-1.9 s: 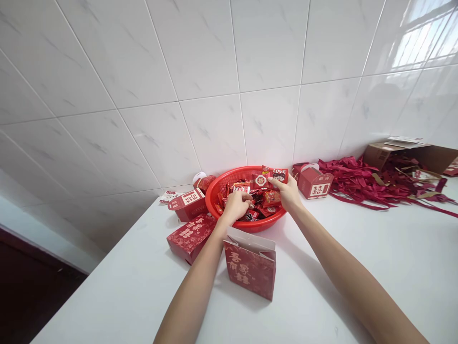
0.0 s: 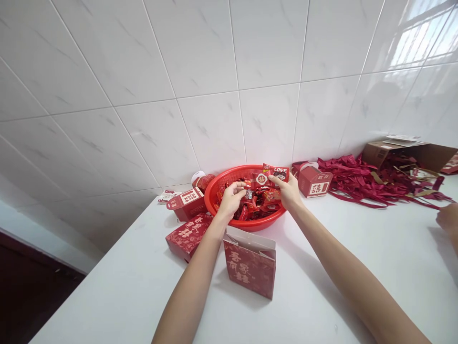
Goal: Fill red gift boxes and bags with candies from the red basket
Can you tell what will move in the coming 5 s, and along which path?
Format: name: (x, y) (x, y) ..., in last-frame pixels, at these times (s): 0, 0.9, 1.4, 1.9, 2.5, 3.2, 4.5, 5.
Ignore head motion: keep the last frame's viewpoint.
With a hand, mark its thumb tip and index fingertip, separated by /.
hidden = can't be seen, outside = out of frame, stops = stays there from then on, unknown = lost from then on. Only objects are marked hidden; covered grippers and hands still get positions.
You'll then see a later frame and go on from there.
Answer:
red floral gift bag: (250, 265) (250, 265) (250, 265) (250, 265) (256, 253) (255, 254) (258, 248) (316, 216)
bunch of candies with red LOVE packet: (273, 176) (272, 175) (273, 172) (276, 169) (265, 193) (254, 217) hidden hidden
left hand: (250, 191)/(246, 186) (245, 192)/(244, 186) (224, 198)/(218, 192) (244, 236)/(252, 242) (249, 244)/(253, 221) (250, 248)/(257, 219) (245, 236)/(250, 238) (219, 229)/(225, 226)
right hand: (269, 175)/(274, 172) (268, 175)/(272, 172) (269, 171)/(273, 170) (272, 171)/(277, 164) (255, 205)/(257, 187) (253, 223)/(253, 219) (265, 224)/(275, 229) (322, 194)/(325, 200)

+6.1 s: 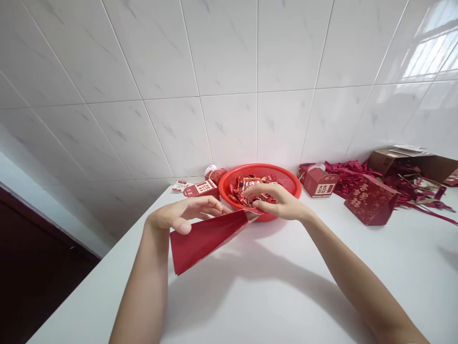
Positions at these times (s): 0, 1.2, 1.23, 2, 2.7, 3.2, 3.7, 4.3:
red floral gift bag: (206, 239) (254, 228) (254, 227) (261, 228) stops
bunch of red wrapped candies: hidden hidden hidden hidden hidden (259, 183) (258, 184) (271, 176)
left hand: (197, 234)/(223, 216) (255, 212)/(255, 214) (255, 211)/(256, 213) (250, 188)/(255, 191) (259, 204)/(259, 195) (258, 182)/(255, 184) (254, 173)/(254, 180) (263, 207)/(263, 200)
right hand: (254, 201)/(244, 194) (256, 202)/(260, 211) (256, 200)/(261, 209) (256, 198)/(259, 194) (267, 178)/(271, 178) (262, 185)/(262, 182) (260, 186)/(262, 184) (273, 172)/(277, 174)

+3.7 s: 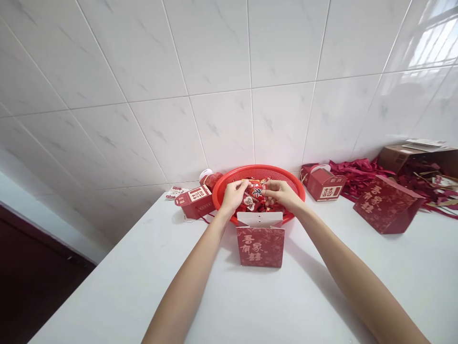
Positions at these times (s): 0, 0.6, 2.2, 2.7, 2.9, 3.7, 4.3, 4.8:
bunch of red wrapped candies: (256, 190) (270, 181) (267, 190) (265, 195) (265, 194) (262, 191) (274, 185) (270, 187)
left hand: (250, 178)/(252, 186) (263, 215)/(263, 206) (248, 173)/(240, 187) (252, 177)/(249, 187) (254, 179)/(251, 189) (255, 178)/(254, 186) (268, 211)/(269, 206) (259, 189)/(261, 187)
right hand: (258, 193)/(260, 191) (272, 177)/(277, 178) (263, 183)/(264, 183) (262, 184)/(262, 185) (261, 185)/(262, 185) (260, 190)/(259, 182) (271, 178)/(276, 175) (270, 178)/(271, 177)

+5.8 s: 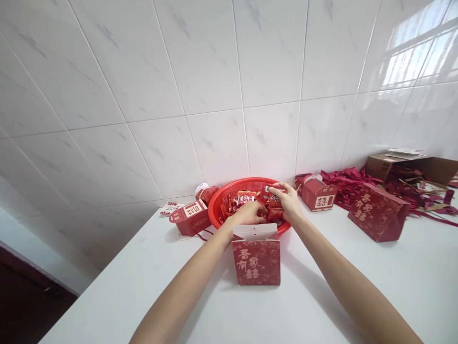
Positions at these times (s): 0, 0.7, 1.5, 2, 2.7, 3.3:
red floral gift bag: (257, 258) (257, 258) (259, 263) (259, 268) stops
bunch of red wrapped candies: (273, 196) (272, 200) (276, 196) (260, 227) (261, 239) hidden
left hand: (263, 220)/(267, 220) (244, 207)/(242, 195) (252, 241)/(261, 231) (255, 252)/(259, 231) stops
right hand: (269, 188)/(274, 186) (267, 189)/(270, 188) (268, 184)/(268, 178) (262, 225)/(241, 217) (270, 224)/(244, 219) (250, 222)/(240, 226)

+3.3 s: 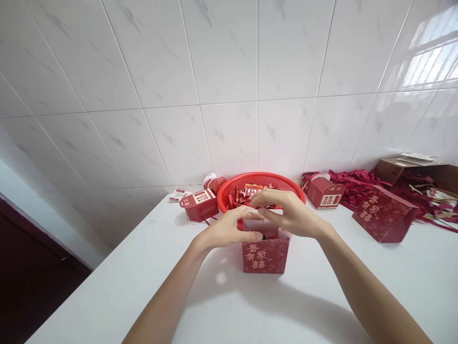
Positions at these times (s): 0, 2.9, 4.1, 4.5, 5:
red floral gift bag: (265, 253) (359, 207) stops
red gift box with cord handle: (200, 204) (202, 204) (261, 273) (260, 271) (258, 277)
left hand: (262, 237)/(267, 220) (189, 202)/(189, 207) (275, 283)/(270, 285) (251, 285)/(254, 248) (257, 265)/(261, 246)
right hand: (261, 210)/(251, 212) (270, 195)/(268, 199) (288, 245)/(287, 240) (286, 257)/(290, 252) (281, 252)/(285, 245)

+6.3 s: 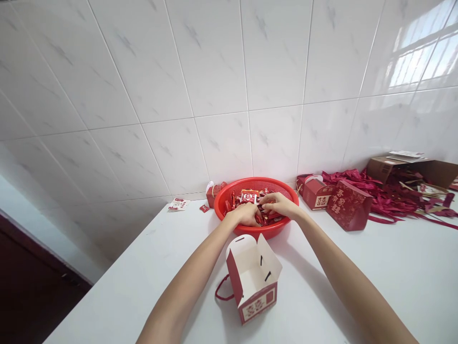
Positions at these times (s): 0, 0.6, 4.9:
left hand: (257, 228)/(261, 225) (263, 196)/(256, 206) (263, 201)/(261, 195)
right hand: (262, 208)/(260, 206) (258, 199)/(260, 202) (314, 161)/(305, 168)

